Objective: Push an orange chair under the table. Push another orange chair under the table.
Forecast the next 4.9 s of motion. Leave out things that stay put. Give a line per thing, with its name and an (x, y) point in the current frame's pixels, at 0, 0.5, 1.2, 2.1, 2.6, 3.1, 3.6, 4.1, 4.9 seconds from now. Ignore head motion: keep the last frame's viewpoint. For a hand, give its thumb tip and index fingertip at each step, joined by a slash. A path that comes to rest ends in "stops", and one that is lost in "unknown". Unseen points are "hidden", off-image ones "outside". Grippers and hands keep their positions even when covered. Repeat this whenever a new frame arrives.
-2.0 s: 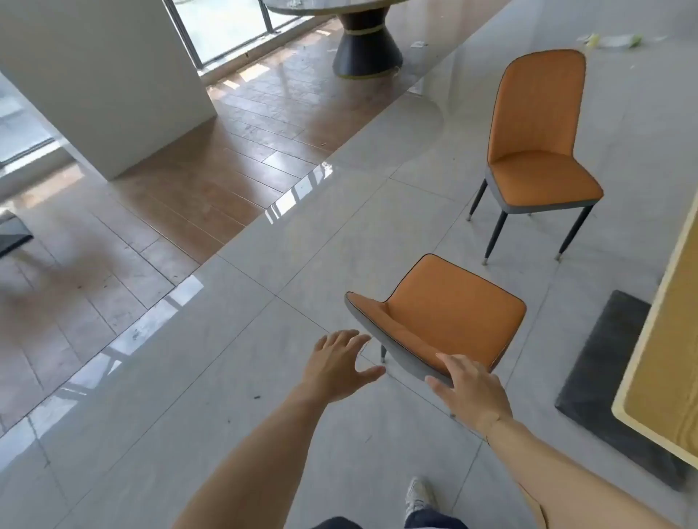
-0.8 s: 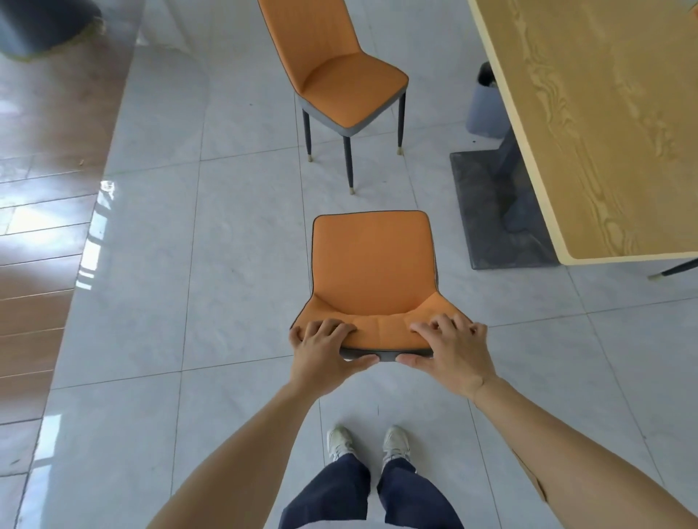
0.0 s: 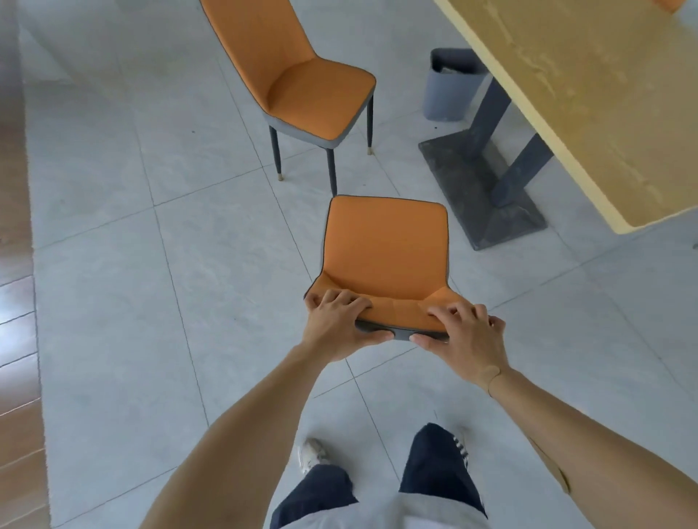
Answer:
orange chair with grey back: (387, 267) (371, 227) (357, 182) (395, 184) (445, 188) (454, 191) (455, 212) stops
left hand: (391, 332)/(370, 306) (328, 259)/(328, 240) (282, 161)/(298, 155) (320, 124)/(337, 128) (385, 127)/(398, 127) (398, 129)/(406, 119) (303, 64)/(311, 62) outside outside
right hand: (415, 336)/(429, 315) (351, 270)/(375, 270) (294, 177)/(323, 193) (327, 143)/(350, 167) (392, 142)/(414, 164) (407, 146)/(426, 160) (330, 75)/(349, 73) outside outside

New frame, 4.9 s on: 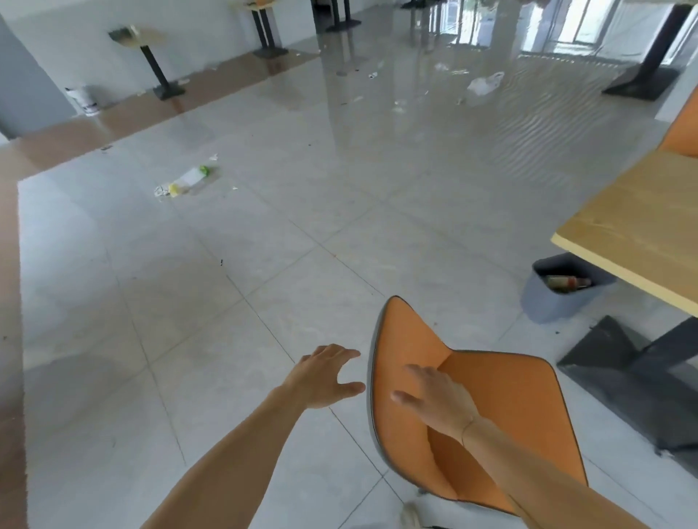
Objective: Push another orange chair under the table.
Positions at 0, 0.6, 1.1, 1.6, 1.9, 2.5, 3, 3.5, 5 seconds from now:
orange chair with grey back: (469, 409) (459, 406) (457, 401) (456, 395) (475, 396) (559, 415) (620, 406) (652, 374) (567, 240)
left hand: (364, 386)/(361, 349) (377, 367)/(405, 351) (375, 347)/(408, 347) (377, 350)/(407, 342) (399, 365)/(423, 353) (505, 425)/(505, 395) (598, 446)/(569, 408) (647, 430)/(604, 395) (421, 205)/(418, 209)
right hand: (392, 389)/(405, 362) (375, 358)/(401, 353) (368, 379)/(395, 395) (376, 368)/(395, 397) (401, 383)/(424, 410) (525, 452)/(548, 467) (629, 477)/(643, 477) (683, 454)/(694, 454) (457, 212)/(458, 214)

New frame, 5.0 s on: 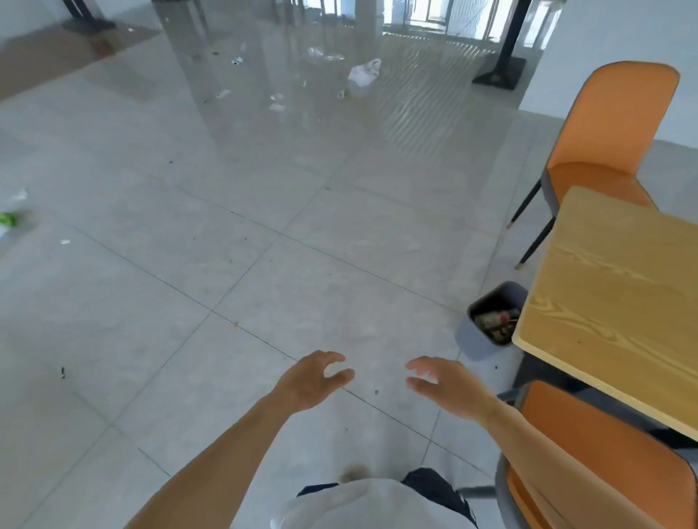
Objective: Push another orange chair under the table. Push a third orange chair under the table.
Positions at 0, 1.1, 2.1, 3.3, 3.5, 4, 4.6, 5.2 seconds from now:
orange chair with grey back: (605, 153) (605, 153) (605, 153) (605, 153) (609, 147) (616, 140) (627, 139) (662, 147)
left hand: (352, 365)/(345, 353) (435, 111)/(431, 117) (531, 38)/(524, 53) (658, 51)/(666, 66) (650, 59)/(656, 79) (646, 63)/(648, 88) (652, 74)/(657, 94) (689, 91)/(691, 117)
right hand: (409, 375)/(407, 364) (472, 122)/(472, 126) (559, 48)/(560, 54) (640, 66)/(644, 80) (628, 66)/(625, 85) (633, 58)/(616, 82) (642, 69)/(625, 92) (679, 83)/(658, 110)

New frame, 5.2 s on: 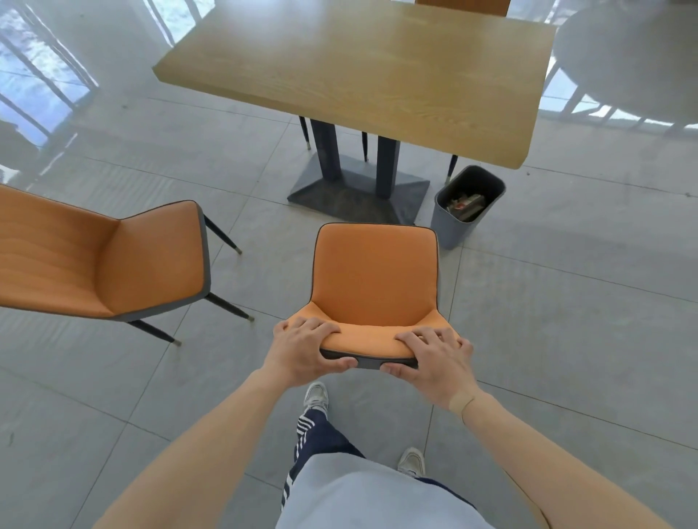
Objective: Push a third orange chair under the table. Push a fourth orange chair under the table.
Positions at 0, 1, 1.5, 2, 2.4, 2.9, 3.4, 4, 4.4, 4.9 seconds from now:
orange chair with grey back: (374, 292) (364, 234) (371, 218) (373, 215) (370, 215) (369, 225) stops
left hand: (354, 356)/(338, 326) (310, 238)/(313, 228) (320, 212)/(321, 206) (320, 211)/(322, 199) (293, 226)/(286, 203) (152, 308)/(148, 299) outside outside outside outside
right hand: (384, 359)/(397, 333) (333, 247)/(358, 242) (341, 223)/(364, 220) (342, 218)/(365, 217) (327, 230)/(344, 216) (209, 290)/(221, 277) outside outside outside outside

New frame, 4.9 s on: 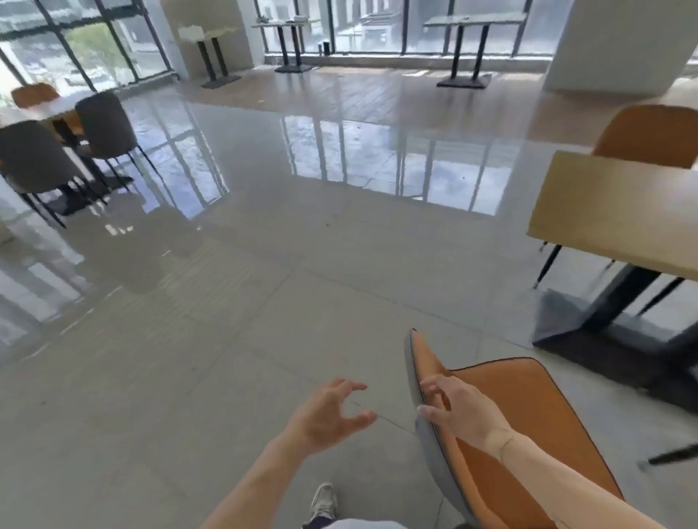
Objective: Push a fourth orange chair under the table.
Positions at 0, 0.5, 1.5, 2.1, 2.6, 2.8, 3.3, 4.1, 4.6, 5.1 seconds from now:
orange chair with grey back: (507, 425) (495, 427) (501, 430) (544, 417) (580, 393) (585, 382) (608, 360) (627, 353) stops
left hand: (374, 412)/(366, 384) (397, 394)/(424, 368) (434, 389)/(444, 376) (521, 412)/(512, 390) (612, 408)/(583, 386) (638, 396)/(602, 375) (697, 366)/(649, 355) outside/(670, 348) outside/(659, 339) (696, 357)/(654, 335)
right hand: (418, 406)/(420, 383) (430, 440)/(452, 437) (440, 412)/(469, 438) (545, 435)/(570, 447) (643, 428)/(653, 431) (670, 415)/(676, 416) outside outside outside outside

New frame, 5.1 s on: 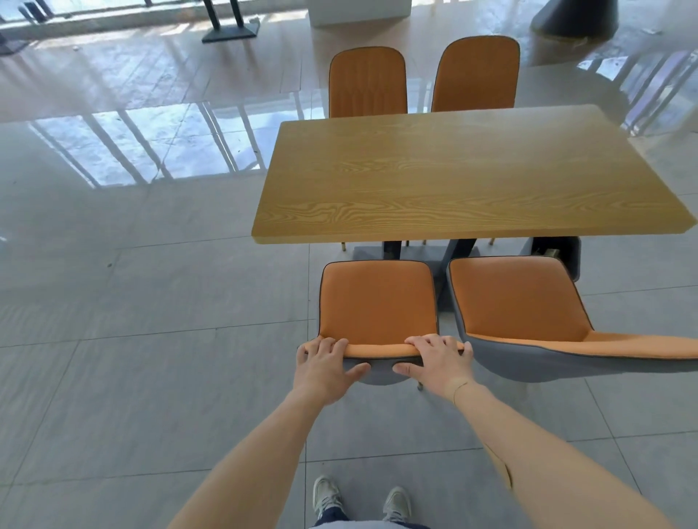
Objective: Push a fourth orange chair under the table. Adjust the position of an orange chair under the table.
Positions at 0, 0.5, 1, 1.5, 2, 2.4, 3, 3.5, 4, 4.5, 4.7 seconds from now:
orange chair with grey back: (378, 319) (379, 327) (401, 303) (401, 303) (401, 303) hidden hidden hidden hidden hidden hidden
left hand: (364, 360)/(345, 339) (345, 366)/(334, 346) (189, 372)/(188, 358) (49, 342)/(57, 335) (99, 220)/(104, 221) (134, 156)/(139, 159) (170, 86)/(176, 90) (228, 42)/(233, 47) (284, 21)/(289, 28) outside/(355, 12) (371, 7)/(379, 16)
right hand: (396, 361)/(407, 341) (402, 364)/(410, 349) (246, 357)/(254, 346) (119, 310)/(132, 302) (141, 203)/(149, 203) (166, 149)/(174, 152) (200, 83)/(209, 87) (252, 41)/(258, 45) (305, 22)/(310, 26) (359, 9)/(365, 15) (377, 12)/(383, 20)

